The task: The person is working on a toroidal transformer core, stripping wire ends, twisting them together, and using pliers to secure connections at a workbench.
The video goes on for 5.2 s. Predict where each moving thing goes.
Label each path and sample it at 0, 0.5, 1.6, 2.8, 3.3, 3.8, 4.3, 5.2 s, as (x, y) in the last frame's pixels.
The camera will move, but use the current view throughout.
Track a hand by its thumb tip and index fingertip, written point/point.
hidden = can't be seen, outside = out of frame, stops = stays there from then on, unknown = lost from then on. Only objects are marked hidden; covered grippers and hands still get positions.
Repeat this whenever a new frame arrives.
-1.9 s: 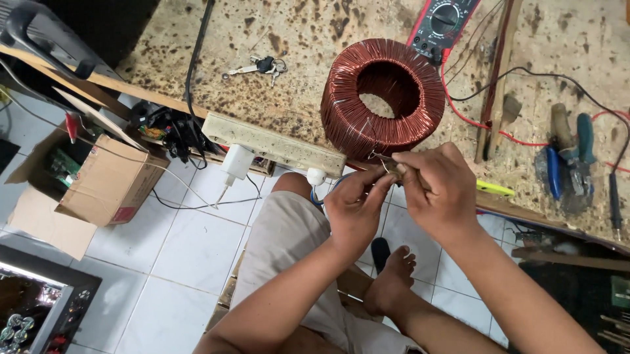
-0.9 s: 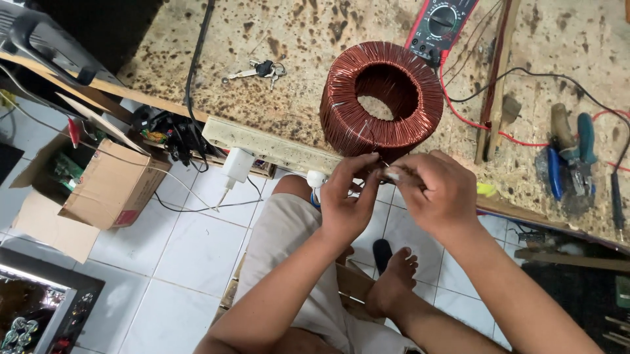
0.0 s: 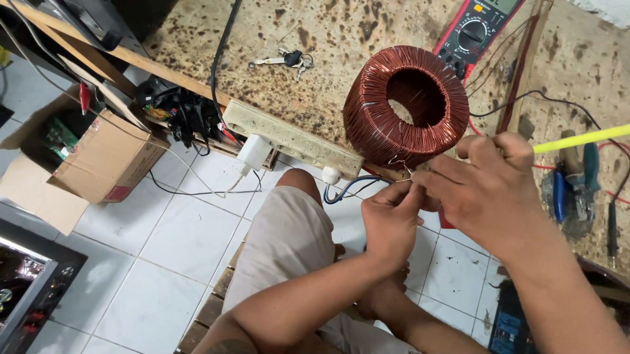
knife with yellow handle: (527, 150) (476, 194) (451, 215) (440, 231) (501, 227) outside (399, 190) (411, 206)
left hand: (420, 184)/(431, 193) (403, 180)/(403, 169) (405, 171)/(396, 162) (404, 171)/(399, 166) (431, 175)/(406, 166) (408, 159)/(412, 165) (393, 174)/(394, 169) (397, 178)/(401, 168)
right hand: (430, 155)/(426, 174) (461, 184)/(464, 173) (450, 191)/(463, 160) (448, 195)/(464, 165) (521, 198)/(553, 171) outside (408, 186)/(418, 176) (410, 184)/(412, 177)

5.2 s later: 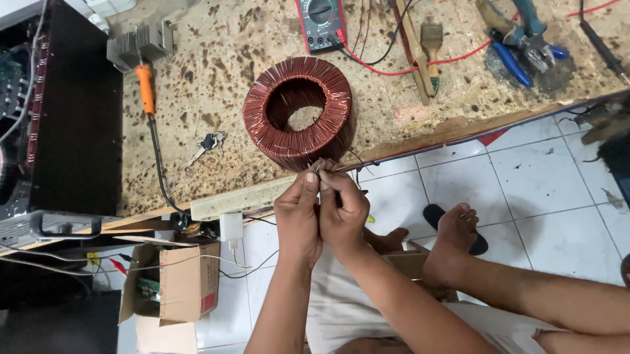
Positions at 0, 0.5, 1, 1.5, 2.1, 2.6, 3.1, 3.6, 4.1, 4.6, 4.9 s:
knife with yellow handle: (343, 191) (355, 186) (345, 186) (342, 186) (339, 186) (303, 218) (311, 217) (315, 219) (321, 216) (351, 195) (364, 185)
left hand: (319, 176)/(321, 164) (318, 175)/(321, 164) (306, 180)/(319, 168) (307, 177)/(310, 171) (295, 163)/(313, 159) (308, 158)/(313, 165) (310, 172)/(319, 176) (306, 171)/(319, 173) (300, 165)/(320, 169) (326, 156)/(334, 164) (335, 182)/(345, 191)
right hand: (329, 174)/(325, 169) (337, 167)/(329, 165) (332, 180)/(337, 162) (345, 147)/(335, 149) (368, 150)/(362, 131) (320, 182)/(324, 172) (317, 185)/(318, 180) (321, 185)/(318, 179) (336, 182)/(337, 178) (394, 156)/(400, 154) (475, 129)/(482, 120)

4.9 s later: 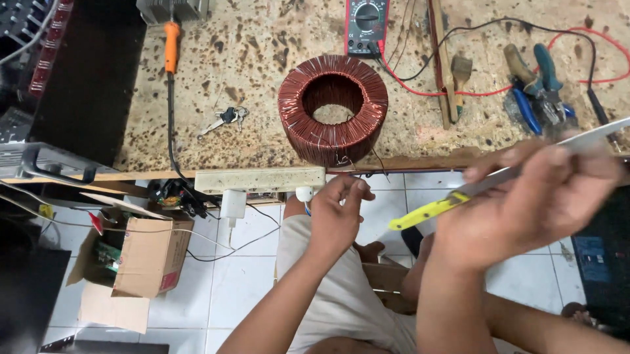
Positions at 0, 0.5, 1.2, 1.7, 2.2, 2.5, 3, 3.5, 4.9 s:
knife with yellow handle: (507, 175) (439, 58) (405, 150) (496, 115) (542, 96) (575, 83) stops
combination pliers with teal and tan handles: (540, 87) (540, 87) (540, 87) (540, 87) (540, 87) (539, 80) (540, 114) (384, 205) (382, 201)
left hand: (361, 180)/(366, 191) (358, 167)/(363, 164) (338, 171)/(324, 156) (351, 161)/(350, 154) (349, 161)/(350, 155) (339, 163)/(344, 155) (411, 227)/(397, 189) (389, 220)/(398, 215) (343, 157)/(344, 152)
right hand: (554, 153)/(554, 148) outside (366, 166)/(371, 149) (499, 84)/(497, 79) (582, 54)/(586, 50) (534, 98)/(560, 72) (544, 195)/(538, 189) (426, 246)/(401, 200) (397, 223)/(382, 227)

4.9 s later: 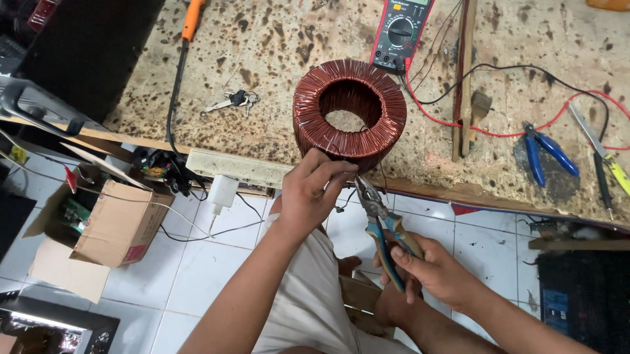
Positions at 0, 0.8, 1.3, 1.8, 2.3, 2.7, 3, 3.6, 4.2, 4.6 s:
combination pliers with teal and tan handles: (382, 225) (381, 225) (381, 223) (383, 222) (384, 221) (389, 221) (401, 229) (387, 236) (383, 223) (386, 220)
left hand: (351, 171)/(353, 166) (350, 170)/(354, 165) (350, 171)/(353, 165) (347, 171)/(353, 164) (347, 170)/(354, 165) (346, 169)/(354, 166) (352, 182)/(351, 178) (351, 180)/(366, 172) (378, 196)/(386, 184) (380, 195)/(379, 173)
right hand: (392, 249)/(373, 250) (388, 248)/(372, 248) (387, 245)/(373, 247) (388, 244)/(375, 244) (386, 243)/(374, 244) (392, 240)/(387, 254) (405, 251)/(391, 242) (400, 263)/(374, 246) (392, 253)/(364, 247) (390, 250)/(371, 256)

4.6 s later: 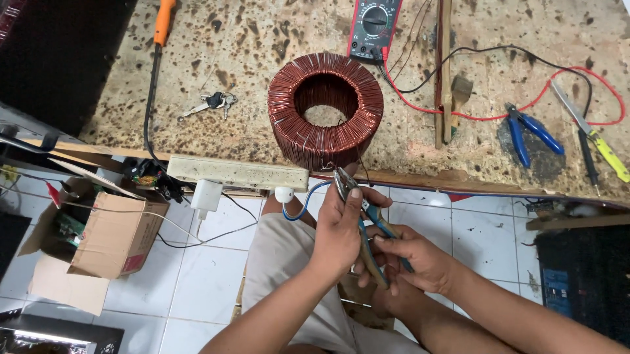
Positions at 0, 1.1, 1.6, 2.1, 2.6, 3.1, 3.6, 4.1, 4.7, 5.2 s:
combination pliers with teal and tan handles: (363, 213) (364, 212) (364, 212) (361, 212) (361, 209) (363, 210) (363, 218) (386, 240) (424, 205) (375, 226)
left hand: (357, 188)/(358, 166) (357, 186)/(365, 174) (358, 190)/(358, 167) (354, 189)/(363, 173) (351, 186)/(359, 168) (350, 188)/(358, 168) (344, 188)/(362, 173) (340, 170)/(359, 167) (341, 180)/(359, 167) (335, 185)/(348, 165)
right hand: (374, 243)/(357, 250) (362, 271)/(374, 213) (375, 254)/(377, 239) (364, 262)/(374, 235) (356, 261)/(373, 223) (357, 264)/(374, 228) (377, 255)/(374, 241) (399, 266)/(397, 258) (422, 244)/(416, 213) (397, 264)/(388, 245)

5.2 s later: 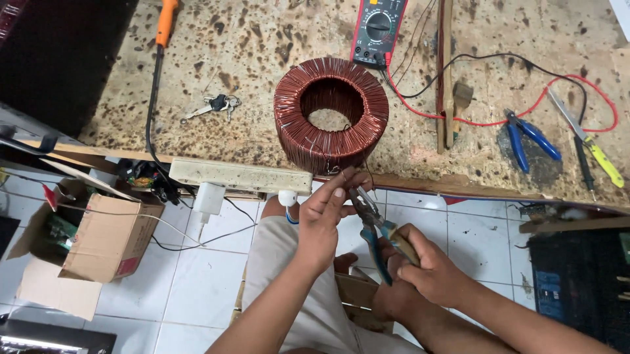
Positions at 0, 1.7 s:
left hand: (341, 190)/(354, 170) (349, 178)/(364, 176)
right hand: (400, 268)/(391, 249) (369, 278)/(410, 265)

